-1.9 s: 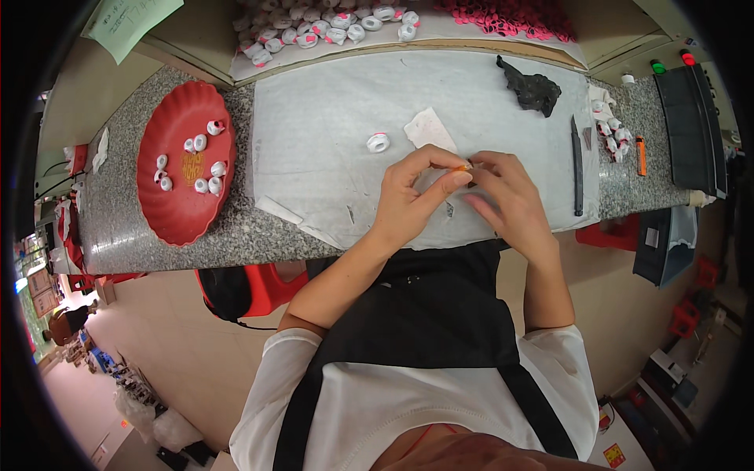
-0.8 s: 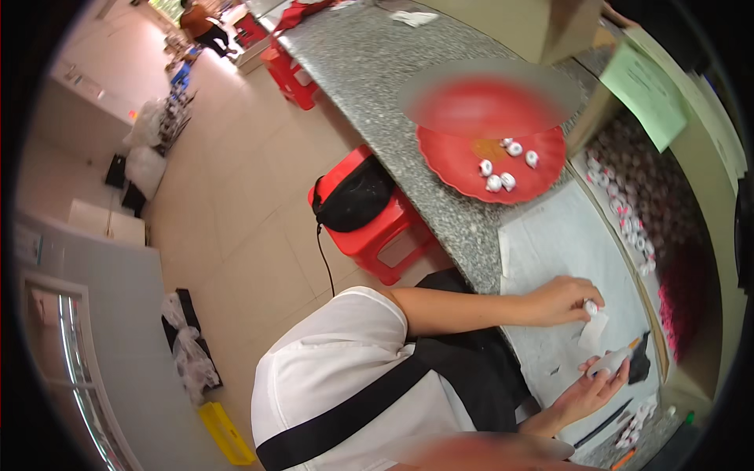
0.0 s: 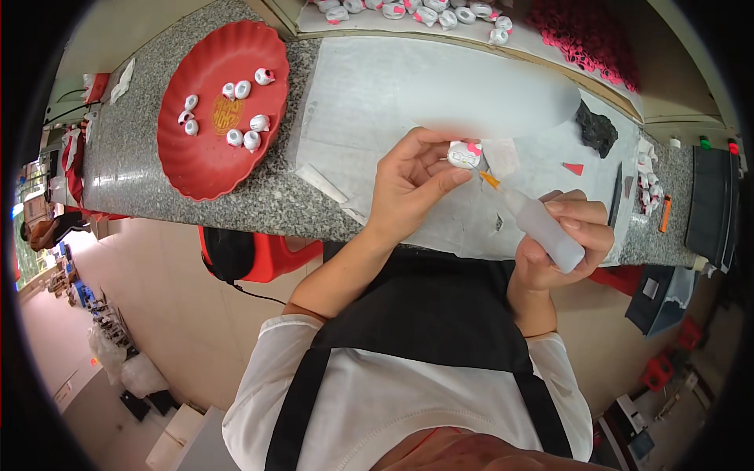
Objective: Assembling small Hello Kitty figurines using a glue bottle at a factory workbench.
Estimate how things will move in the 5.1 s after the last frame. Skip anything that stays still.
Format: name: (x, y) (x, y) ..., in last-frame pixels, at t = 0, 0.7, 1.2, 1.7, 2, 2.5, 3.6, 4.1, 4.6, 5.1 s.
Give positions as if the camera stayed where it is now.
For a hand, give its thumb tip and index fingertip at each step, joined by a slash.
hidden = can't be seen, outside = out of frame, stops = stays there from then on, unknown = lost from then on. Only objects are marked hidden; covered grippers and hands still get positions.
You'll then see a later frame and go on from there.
glue bottle with orange nozzle: (543, 228) (537, 234) (537, 235) (557, 204) (522, 207) (546, 230) (560, 277) (555, 281) stops
white Hello Kitty head with pink bow: (464, 154) (465, 158) (460, 158) (450, 144) (446, 138) stops
orange lighter: (666, 214) (666, 214) (666, 214) (666, 214) (666, 214) (667, 206) (596, 284) (591, 290) stops
left hand: (466, 176)/(462, 133) (467, 180)/(464, 137) (464, 178)/(460, 135) (497, 198)/(503, 155) (531, 216)/(535, 182) (553, 251)/(561, 207) (560, 291)/(567, 272) (555, 293)/(563, 274) (557, 299)/(565, 277) (557, 299)/(566, 277)
right hand: (511, 250)/(569, 222) (500, 257)/(562, 230) (501, 258)/(562, 231) (541, 220)/(573, 212) (616, 208)/(631, 198) (662, 219)/(674, 212) (608, 288)/(588, 271) (606, 291)/(580, 279) stops

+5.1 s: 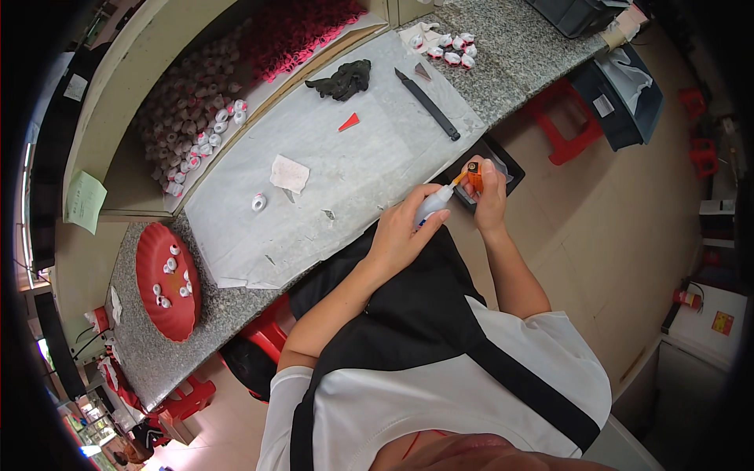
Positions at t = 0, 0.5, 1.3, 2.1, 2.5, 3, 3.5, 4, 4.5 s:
glue bottle with orange nozzle: (432, 204) (433, 205) (371, 179) (390, 164) (390, 164) (381, 146) (385, 147) (436, 107) (380, 105)
orange lighter: (475, 177) (474, 177) (503, 37) (505, 43) stops
left hand: (446, 215)/(437, 191) (446, 215)/(438, 192) (385, 186)/(370, 156) (346, 162)/(340, 139) (326, 88)/(326, 86) (351, 107)/(355, 118) (339, 85)/(345, 89) (278, 114)/(277, 110) (265, 206)/(255, 198)
right hand: (490, 158)/(468, 182) (488, 160)/(468, 182) (511, 46)/(512, 32) (397, 159)/(381, 151) (394, 158)/(381, 142) (381, 145)/(376, 112) (383, 151)/(376, 118) (436, 107)/(434, 80) (381, 104)/(373, 72)

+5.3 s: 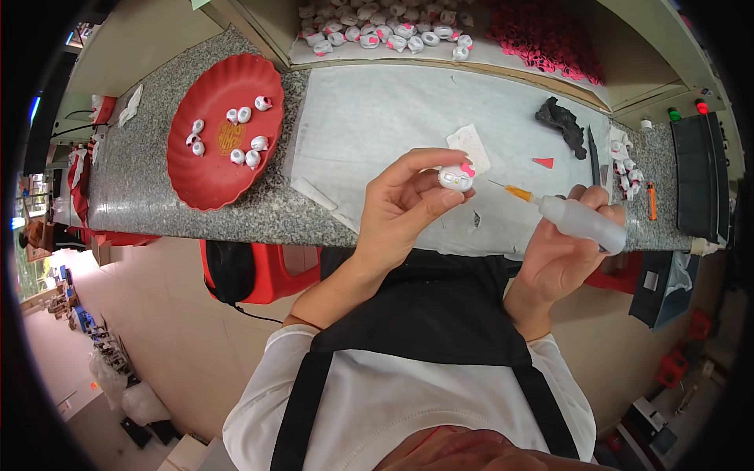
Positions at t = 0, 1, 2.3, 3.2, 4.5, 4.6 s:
glue bottle with orange nozzle: (577, 220) (538, 256) (538, 264) (538, 265) (535, 261) (536, 259)
white Hello Kitty head with pink bow: (456, 177) (459, 183) (460, 186) (465, 191) stops
left hand: (460, 199)/(457, 154) (460, 204)/(455, 159) (460, 207)/(458, 164) (465, 215)/(465, 169) (466, 213)/(466, 175) (466, 214)/(467, 175)
right hand: (587, 248)/(601, 206) (513, 283)/(568, 255) (508, 287)/(567, 267) (510, 286)/(568, 265) (504, 281)/(563, 261) (504, 277)/(563, 259)

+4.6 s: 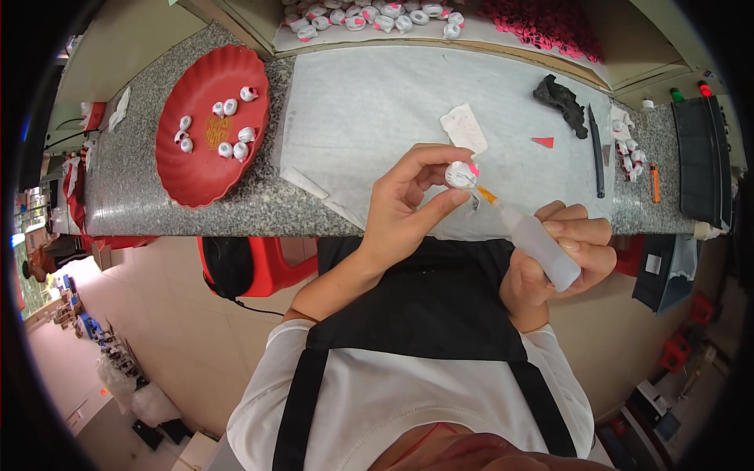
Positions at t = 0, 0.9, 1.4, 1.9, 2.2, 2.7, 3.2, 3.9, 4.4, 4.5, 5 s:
glue bottle with orange nozzle: (541, 246) (543, 239) (556, 229) (533, 32) (488, 14) (539, 54) (516, 147) (510, 183) (508, 178) (507, 180) (495, 188)
white Hello Kitty head with pink bow: (462, 175) (457, 170) (446, 161) (399, 138) (394, 131) (398, 145) (423, 149) (440, 159) (449, 168) (449, 165) (449, 177)
small pink and black plastic piece: hidden hidden hidden hidden hidden (508, 44) (484, 130) (451, 180) (452, 177) (450, 175) (450, 187)
left hand: (464, 198)/(464, 156) (461, 192)/(458, 151) (448, 182)/(444, 139) (405, 159)/(392, 117) (404, 152)/(391, 112) (407, 160)/(392, 121) (429, 169)/(419, 128) (440, 177)/(441, 142) (447, 185)/(448, 152) (449, 187)/(447, 151) (443, 193)/(446, 162)
right hand: (506, 266)/(570, 246) (506, 260)/(571, 237) (537, 235)/(585, 220) (516, 35)/(520, 18) (486, 23)/(489, 11) (513, 50)/(512, 48) (488, 137)/(485, 124) (466, 181)/(474, 174) (467, 179)/(476, 172) (465, 180)/(477, 170) (457, 194)/(451, 154)

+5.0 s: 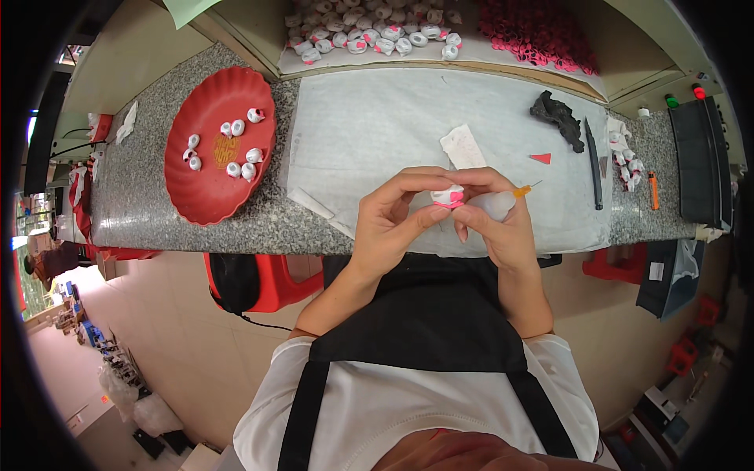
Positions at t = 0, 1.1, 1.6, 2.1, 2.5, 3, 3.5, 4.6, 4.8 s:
glue bottle with orange nozzle: (492, 206) (495, 203) (495, 208) (494, 206) (494, 207) (493, 206) (507, 201) (505, 202) (498, 199)
white Hello Kitty head with pink bow: (448, 197) (447, 194) (441, 190) (445, 190) (452, 196) (460, 197) (471, 192) (496, 199) (477, 193)
right hand: (456, 213)/(450, 174) (462, 210)/(458, 185) (459, 210)/(455, 176) (459, 207)/(457, 178) (456, 212)/(457, 182) (454, 214)/(458, 192) (468, 209)/(469, 184) (469, 208)/(465, 184) (463, 206)/(461, 182)

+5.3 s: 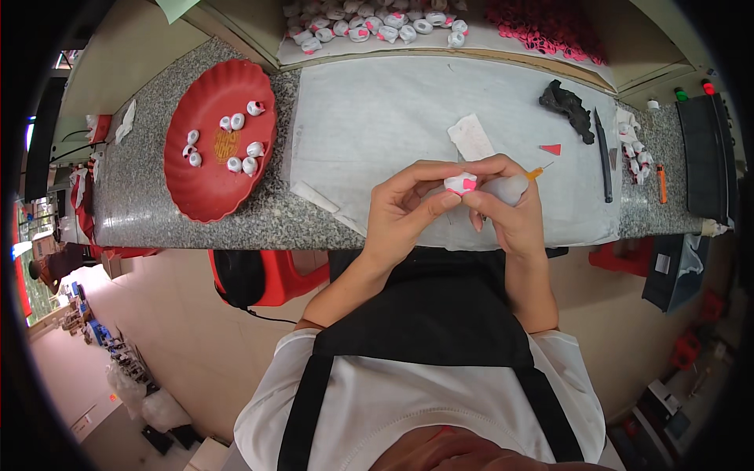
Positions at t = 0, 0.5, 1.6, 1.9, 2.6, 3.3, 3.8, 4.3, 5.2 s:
glue bottle with orange nozzle: (507, 188) (507, 192) (508, 189) (510, 193) (524, 189) (579, 190) (533, 236) stops
white Hello Kitty head with pink bow: (461, 184) (454, 183) (443, 197) (414, 212) (196, 131) stops
small pink and black plastic piece: hidden hidden (453, 204) hidden hidden (202, 137) stops
white Hello Kitty head with pink bow: (456, 39) (456, 39) (456, 39) (456, 39) (455, 38) (453, 161) (446, 168) (449, 169) (453, 171)
left hand: (454, 199)/(458, 170) (445, 194)/(450, 168) (459, 206)/(459, 178) (460, 204)/(462, 178) (458, 47)/(454, 25) (456, 173)/(457, 143) (448, 186)/(440, 144) unknown
right hand: (469, 196)/(468, 171) (465, 197)/(463, 172) (471, 200)/(469, 176) (473, 198)/(470, 169) (523, 206)/(524, 162) (578, 201)/(588, 177) (506, 263)/(552, 227) (489, 254)/(548, 228) (499, 253)/(554, 230)

